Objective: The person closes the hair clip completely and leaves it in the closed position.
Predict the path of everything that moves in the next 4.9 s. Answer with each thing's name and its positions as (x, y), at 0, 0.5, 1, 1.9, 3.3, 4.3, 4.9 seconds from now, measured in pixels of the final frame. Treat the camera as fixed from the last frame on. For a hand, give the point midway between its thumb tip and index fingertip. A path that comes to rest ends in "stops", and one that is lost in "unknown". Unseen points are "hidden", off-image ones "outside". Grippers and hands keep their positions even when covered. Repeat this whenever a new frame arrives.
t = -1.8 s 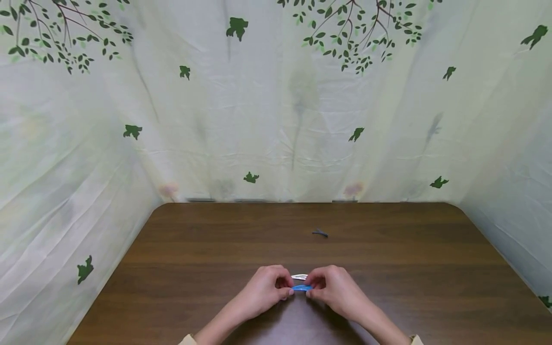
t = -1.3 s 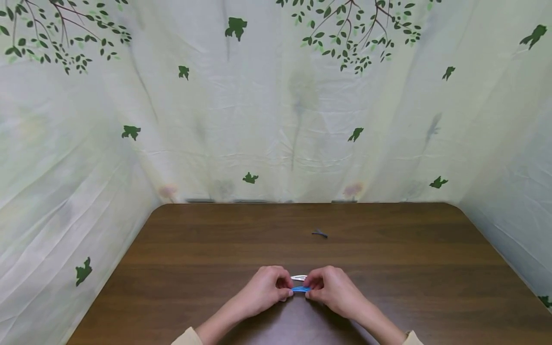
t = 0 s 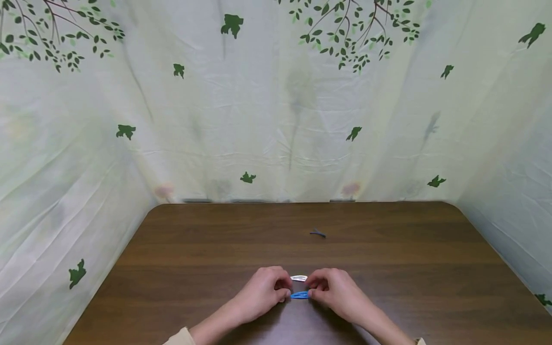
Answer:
left hand: (283, 291) (281, 267) (281, 249) (292, 234) (294, 233) (289, 233) (287, 238)
right hand: (300, 289) (312, 267) (321, 246) (318, 234) (313, 235) (310, 233) (309, 236)

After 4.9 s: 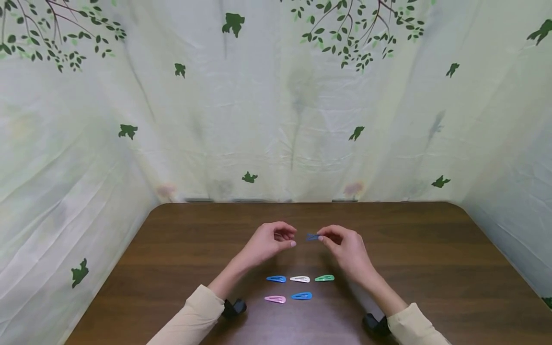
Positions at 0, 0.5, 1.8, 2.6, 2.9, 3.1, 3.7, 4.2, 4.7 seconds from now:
blue snap hair clip: (314, 237) (311, 245) (302, 272) (295, 276) (295, 279) (296, 280) (296, 281) (299, 281) (304, 280)
left hand: (288, 238) (287, 247) (287, 280) (283, 277) (283, 280) (283, 282) (285, 284) (285, 283) (291, 284)
right hand: (310, 237) (307, 246) (301, 275) (292, 283) (294, 282) (295, 283) (295, 280) (295, 283) (299, 283)

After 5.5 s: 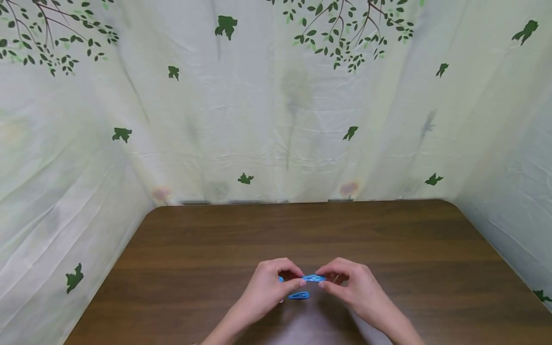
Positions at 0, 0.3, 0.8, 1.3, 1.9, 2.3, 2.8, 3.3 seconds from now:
blue snap hair clip: (314, 278) (317, 279) (319, 284) (320, 285) (320, 287) (321, 286) (323, 289) (324, 290)
left hand: (298, 282) (300, 281) (303, 287) (304, 288) (304, 290) (305, 290) (306, 294) (307, 294)
right hand: (309, 281) (313, 281) (314, 286) (317, 288) (315, 289) (316, 289) stops

